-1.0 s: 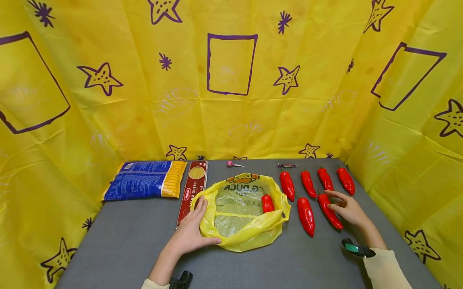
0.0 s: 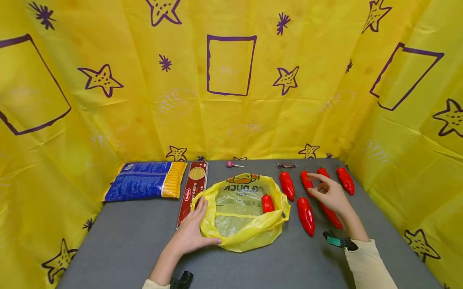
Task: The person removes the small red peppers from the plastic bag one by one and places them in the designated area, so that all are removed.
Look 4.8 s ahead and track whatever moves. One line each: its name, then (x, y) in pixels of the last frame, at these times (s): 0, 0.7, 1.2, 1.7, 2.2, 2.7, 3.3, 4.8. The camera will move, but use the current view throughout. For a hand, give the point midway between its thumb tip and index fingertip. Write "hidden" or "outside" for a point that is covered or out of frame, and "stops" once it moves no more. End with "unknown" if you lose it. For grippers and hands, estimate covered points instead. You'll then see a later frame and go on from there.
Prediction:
small red pepper: (268, 204) (268, 204) (268, 204) (268, 204) (268, 204) (260, 207) (255, 205) (260, 199)
right hand: (307, 183) (269, 169) (251, 172) (250, 189) (260, 201) (255, 204) (249, 198) (252, 186)

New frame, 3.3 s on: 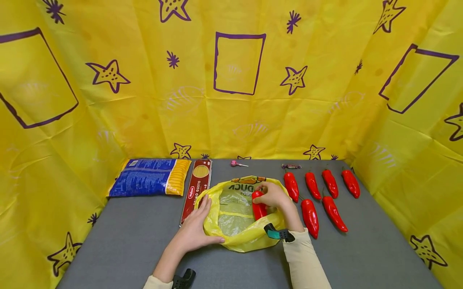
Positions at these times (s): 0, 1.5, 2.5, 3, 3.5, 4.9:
small red pepper: (259, 206) (265, 199) (278, 198) (286, 196) (317, 196) (357, 217)
right hand: (253, 198) (257, 186) (270, 184) (280, 182) (314, 184) (355, 205)

